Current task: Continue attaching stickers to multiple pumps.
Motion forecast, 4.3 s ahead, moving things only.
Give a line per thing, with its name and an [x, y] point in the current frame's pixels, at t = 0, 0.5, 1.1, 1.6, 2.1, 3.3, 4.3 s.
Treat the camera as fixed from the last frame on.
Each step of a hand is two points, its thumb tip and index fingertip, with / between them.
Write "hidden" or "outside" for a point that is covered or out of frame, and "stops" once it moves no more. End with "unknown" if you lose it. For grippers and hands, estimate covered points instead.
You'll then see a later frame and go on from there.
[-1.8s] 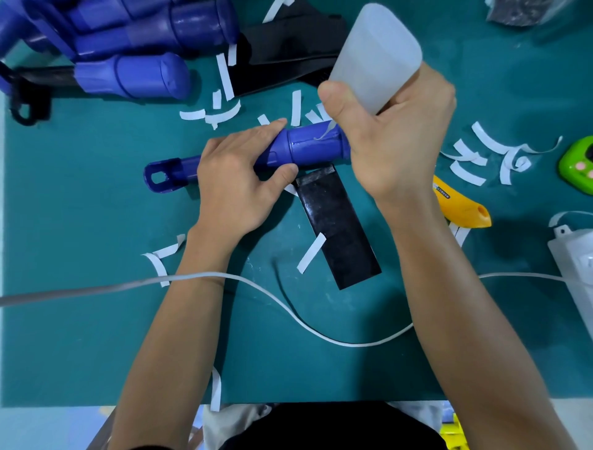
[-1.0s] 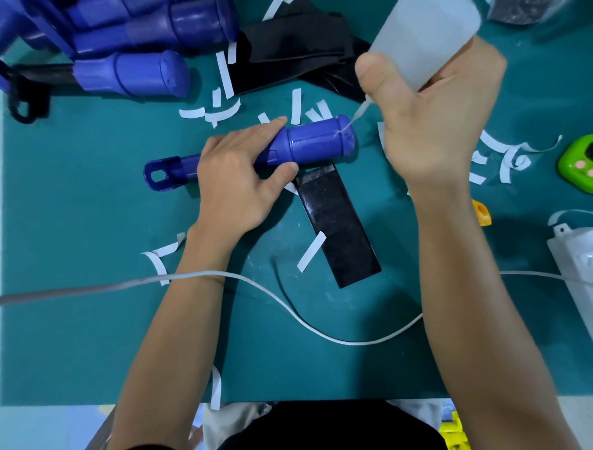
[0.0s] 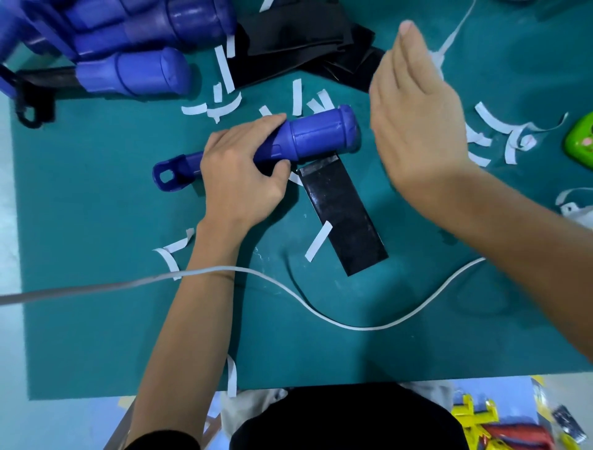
black ProTaper sticker: [343, 215] [338, 202] [342, 189] [335, 201] [332, 193] stops
left hand: [280, 164]/[279, 119] [280, 162]/[279, 116] [278, 163]/[277, 165] [270, 145]/[281, 130] [276, 152]/[290, 125] [290, 136]/[291, 127] [290, 125]/[291, 117]

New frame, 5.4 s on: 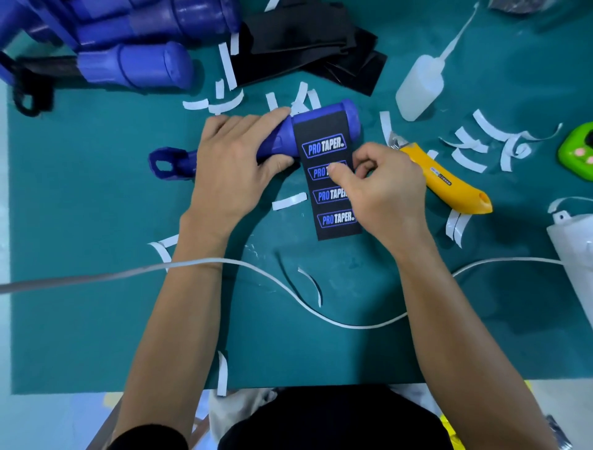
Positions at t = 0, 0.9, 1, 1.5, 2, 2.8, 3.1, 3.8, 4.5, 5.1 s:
blue hand pump: [267, 145] [260, 143] [259, 144] [257, 144] [286, 158] [327, 184] [309, 163] [352, 166] [370, 168] [369, 171]
black ProTaper sticker: [328, 176] [333, 147] [334, 147] [334, 145] [334, 140] [318, 144] [290, 102] [293, 173] [293, 180] [294, 179]
left hand: [294, 155]/[278, 112] [280, 143]/[272, 115] [280, 144]/[277, 119] [280, 142]/[277, 111] [282, 143]/[303, 134] [317, 152]/[308, 119] [284, 137]/[285, 112] [302, 188]/[276, 142] [302, 194]/[267, 163] [303, 200]/[275, 167]
right hand: [332, 164]/[352, 177] [346, 134]/[357, 147] [347, 130]/[357, 143] [349, 134]/[359, 146] [350, 132]/[364, 138] [257, 104]/[309, 96] [303, 143]/[330, 79] [374, 182]/[345, 141] [313, 184]/[325, 190] [315, 174]/[326, 182]

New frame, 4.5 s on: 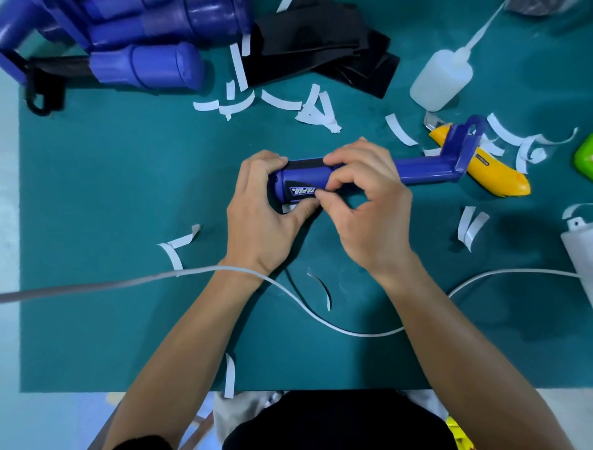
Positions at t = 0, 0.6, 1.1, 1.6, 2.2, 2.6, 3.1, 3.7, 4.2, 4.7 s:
blue hand pump: [382, 172] [381, 175] [385, 176] [387, 181] [389, 181] [389, 172] stops
black ProTaper sticker: [304, 182] [305, 181] [304, 182] [304, 184] [304, 185] [309, 181] [313, 182] [316, 183] [313, 176] [314, 178]
left hand: [312, 196]/[278, 165] [313, 202]/[285, 169] [314, 203]/[288, 168] [323, 196]/[298, 159] [323, 196]/[303, 163] [318, 205]/[297, 157] [308, 193]/[308, 160] [299, 192]/[297, 147] [325, 191]/[315, 154] [320, 191]/[321, 161]
right hand: [324, 187]/[337, 193] [326, 177]/[337, 185] [324, 179]/[336, 183] [321, 181]/[334, 186] [319, 181]/[331, 187] [326, 178]/[344, 185] [332, 181]/[351, 183] [343, 195]/[341, 163] [332, 188]/[328, 153] [338, 173]/[330, 156]

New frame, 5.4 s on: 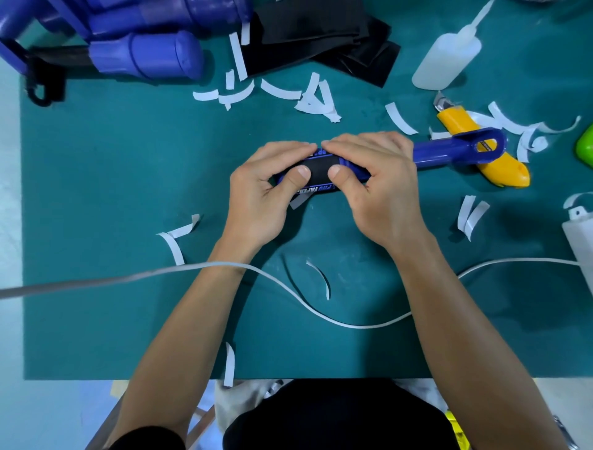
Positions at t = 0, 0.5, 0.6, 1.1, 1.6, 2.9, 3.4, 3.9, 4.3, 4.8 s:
blue hand pump: [389, 161] [389, 161] [389, 160] [383, 157] [385, 157] [384, 141] [383, 141] [358, 146] [379, 137] [377, 135]
translucent glue bottle: [447, 59] [447, 59] [447, 59] [447, 59] [444, 56] [445, 93] [445, 104] [410, 145] [379, 168] [372, 167]
black ProTaper sticker: [319, 172] [314, 174] [311, 174] [313, 167] [313, 167] [315, 157] stops
left hand: [304, 168]/[310, 150] [303, 176]/[306, 139] [315, 204]/[311, 146] [310, 189]/[307, 146] [311, 190]/[308, 147] [315, 185]/[296, 145] [316, 182]/[298, 144] stops
right hand: [337, 163]/[328, 146] [331, 166]/[330, 149] [330, 167]/[329, 150] [455, 100]/[484, 52] [431, 76]/[453, 63] [448, 102]/[431, 92] [421, 120]/[428, 119] [364, 135]/[380, 145] [340, 162]/[355, 156] [335, 159]/[349, 160]

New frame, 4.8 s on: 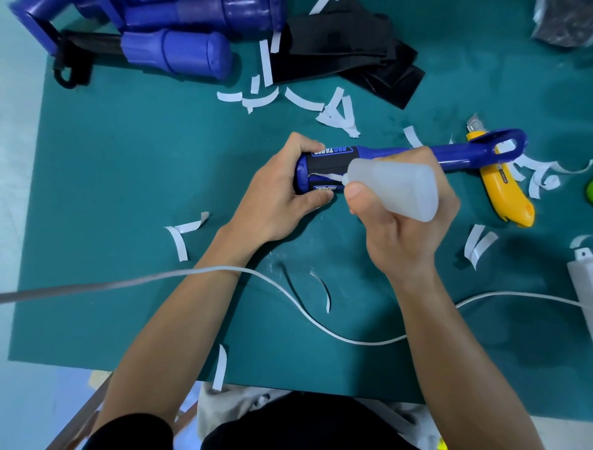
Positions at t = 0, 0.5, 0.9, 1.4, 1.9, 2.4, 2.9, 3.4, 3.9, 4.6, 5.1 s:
blue hand pump: [397, 154] [397, 153] [397, 154] [397, 152] [397, 152] [399, 152] [399, 152] [379, 161] [388, 161] [398, 152] [399, 152]
translucent glue bottle: [392, 186] [394, 183] [397, 183] [398, 181] [399, 182] [407, 181] [413, 179] [432, 176] [448, 172] [415, 182] [419, 182]
right hand: [356, 173]/[370, 176] [358, 171]/[369, 174] [362, 171]/[372, 175] [362, 167]/[377, 171] [362, 168]/[377, 174] [371, 167]/[384, 175] [377, 164]/[393, 172] [394, 161]/[410, 177] [413, 161]/[427, 174] [378, 170]/[386, 182] [381, 169]/[394, 176]

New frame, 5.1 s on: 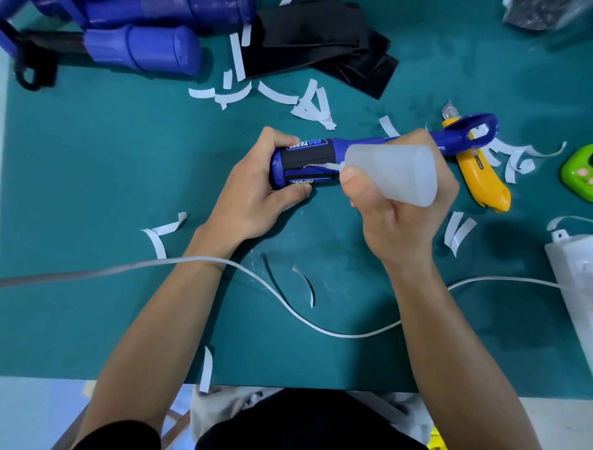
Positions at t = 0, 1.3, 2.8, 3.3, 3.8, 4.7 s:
translucent glue bottle: [391, 172] [423, 158] hidden [424, 160] [512, 36] [455, 19]
left hand: [309, 188]/[293, 150] [309, 188]/[292, 152] [309, 189]/[293, 151] [310, 188]/[292, 150] [310, 188]/[295, 152] [306, 175]/[297, 143]
right hand: [353, 160]/[367, 167] [384, 147]/[406, 159] unknown

